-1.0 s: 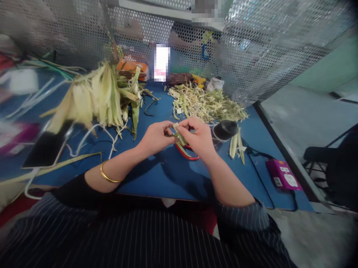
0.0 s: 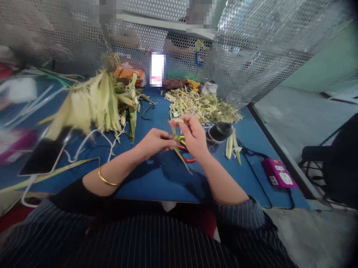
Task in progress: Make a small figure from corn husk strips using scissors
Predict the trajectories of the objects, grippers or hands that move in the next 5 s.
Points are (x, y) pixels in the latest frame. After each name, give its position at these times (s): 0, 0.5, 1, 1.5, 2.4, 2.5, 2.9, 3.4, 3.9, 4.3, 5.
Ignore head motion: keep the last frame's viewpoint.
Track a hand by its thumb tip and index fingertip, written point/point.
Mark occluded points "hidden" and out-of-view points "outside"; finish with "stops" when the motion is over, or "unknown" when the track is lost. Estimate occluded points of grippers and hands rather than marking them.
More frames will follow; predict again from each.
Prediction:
woven corn husk strips: (175, 139) (173, 130) (165, 128) (160, 127) (163, 124) (163, 124) (162, 120) (166, 129) (174, 140) (175, 144) (174, 137)
left hand: (179, 143)/(175, 148) (176, 134)/(173, 139) (171, 127)/(170, 131) (166, 121)/(165, 126) (169, 123)/(170, 126) (168, 123)/(168, 127) (165, 119)/(165, 124) (170, 123)/(170, 137) (181, 147)/(173, 155) (178, 151)/(171, 158) (177, 133)/(177, 141)
right hand: (182, 123)/(179, 122) (175, 126)/(177, 133) (190, 121)/(187, 121) (160, 138)/(163, 146) (180, 124)/(178, 124) (179, 125)/(176, 127) (198, 117)/(195, 118) (191, 121)/(191, 112) (173, 132)/(176, 136) (174, 131)/(177, 137) (177, 126)/(174, 132)

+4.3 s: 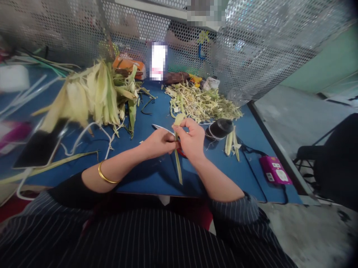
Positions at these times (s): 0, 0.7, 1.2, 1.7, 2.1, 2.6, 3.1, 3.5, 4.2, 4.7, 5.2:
woven corn husk strips: (176, 139) (175, 132) (176, 131) (170, 115) (169, 118) (167, 116) (164, 121) (170, 130) (173, 135) (174, 130) (164, 121)
left hand: (178, 146)/(171, 153) (179, 128)/(178, 136) (178, 126)/(178, 139) (173, 119)/(176, 118) (173, 121)/(176, 117) (170, 120)/(172, 117) (172, 122)/(168, 128) (175, 127)/(174, 139) (178, 129)/(178, 138) (179, 132)/(173, 139) (169, 117)/(171, 121)
right hand: (175, 125)/(178, 132) (178, 121)/(175, 127) (185, 116)/(180, 123) (188, 116)/(186, 120) (167, 130)/(164, 136) (177, 127)/(177, 124) (169, 133)/(170, 139) (183, 121)/(181, 121) (190, 117)/(184, 118) (176, 123)/(176, 128) (174, 130)/(176, 137)

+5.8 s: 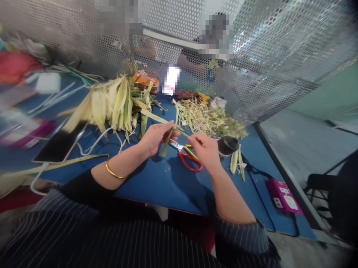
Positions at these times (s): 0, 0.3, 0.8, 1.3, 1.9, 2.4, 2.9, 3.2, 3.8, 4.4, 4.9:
woven corn husk strips: (174, 127) (174, 126) (180, 135) (180, 135) (174, 130) (175, 127) (186, 145) (183, 139) (178, 131) (183, 131) (175, 130)
left hand: (175, 122)/(180, 128) (176, 126)/(178, 127) (182, 135)/(187, 133) (181, 136)/(184, 134) (180, 130)/(179, 130) (177, 128)/(179, 129) (188, 146)/(188, 149) (185, 138)/(186, 141) (179, 134)/(185, 130) (177, 126)/(184, 129) (178, 128)/(179, 128)
right hand: (189, 137)/(189, 143) (194, 134)/(188, 141) (182, 138)/(181, 139) (185, 138)/(183, 143) (182, 144)/(178, 142) (237, 135)/(208, 127) (192, 135)/(189, 139) (202, 129)/(194, 128) (180, 138)/(179, 142) (188, 137)/(186, 142) (180, 142)/(181, 147)

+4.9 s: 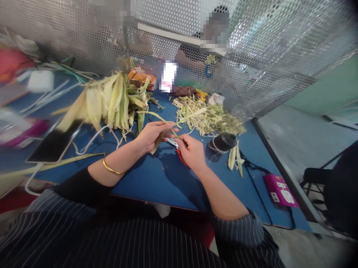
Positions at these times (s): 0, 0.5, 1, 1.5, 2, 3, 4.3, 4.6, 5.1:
woven corn husk strips: (172, 127) (169, 125) (169, 129) (184, 147) (167, 128) (178, 137) (183, 139) (182, 138) (179, 136)
left hand: (174, 125)/(176, 125) (172, 121)/(176, 125) (174, 125)/(176, 128) (187, 147)/(188, 156) (170, 122)/(174, 125) (180, 133)/(180, 135) (182, 140)/(184, 144) (185, 142)/(184, 140) (179, 136)/(179, 136)
right hand: (177, 139)/(178, 145) (176, 141)/(176, 147) (184, 139)/(186, 136) (191, 135)/(185, 136) (172, 150)/(165, 144) (185, 135)/(183, 138) (189, 135)/(186, 135) (186, 136)/(184, 138) (196, 139)/(191, 135)

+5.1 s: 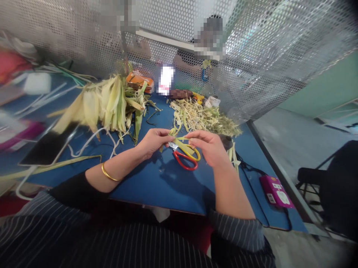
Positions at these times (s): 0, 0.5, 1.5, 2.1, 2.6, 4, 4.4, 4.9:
woven corn husk strips: (176, 138) (177, 140) (178, 144) (184, 155) (180, 150) (169, 130) (167, 129) (166, 129)
left hand: (176, 138)/(176, 138) (180, 142)/(176, 141) (173, 147)/(178, 146) (186, 165)/(177, 168) (185, 153)/(176, 158) (175, 132)/(176, 135) (173, 128)/(172, 130) (172, 128)/(170, 129)
right hand: (192, 141)/(187, 137) (186, 135)/(184, 141) (180, 139)/(179, 143) (186, 135)/(185, 139) (193, 130)/(192, 130) (169, 144)/(166, 152) (166, 147)/(163, 156) (168, 149)/(167, 153)

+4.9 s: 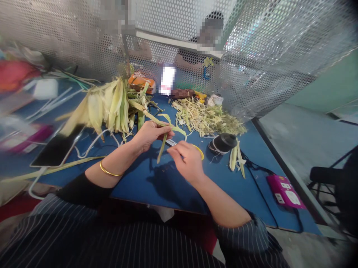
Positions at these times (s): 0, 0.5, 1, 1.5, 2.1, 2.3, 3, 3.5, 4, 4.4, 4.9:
woven corn husk strips: (168, 129) (176, 138) (177, 139) (180, 146) (183, 149) (180, 147) (181, 146) (183, 147) (178, 139) (179, 142) (182, 151)
left hand: (174, 128)/(173, 128) (180, 141)/(177, 140) (177, 140)/(177, 139) (183, 146)/(179, 153) (182, 157)/(176, 164) (185, 145)/(184, 151) (185, 146)/(183, 152) (187, 147)/(179, 155) (182, 139)/(177, 144) (183, 141)/(177, 145) (185, 157)/(176, 162)
right hand: (171, 148)/(169, 152) (177, 142)/(177, 146) (181, 147)/(182, 151) (184, 139)/(182, 144) (182, 138)/(186, 145) (192, 133)/(191, 136) (186, 135)/(185, 141) (190, 132)/(186, 139) (180, 142)/(184, 149) (188, 138)/(186, 140) (182, 141)/(183, 145)

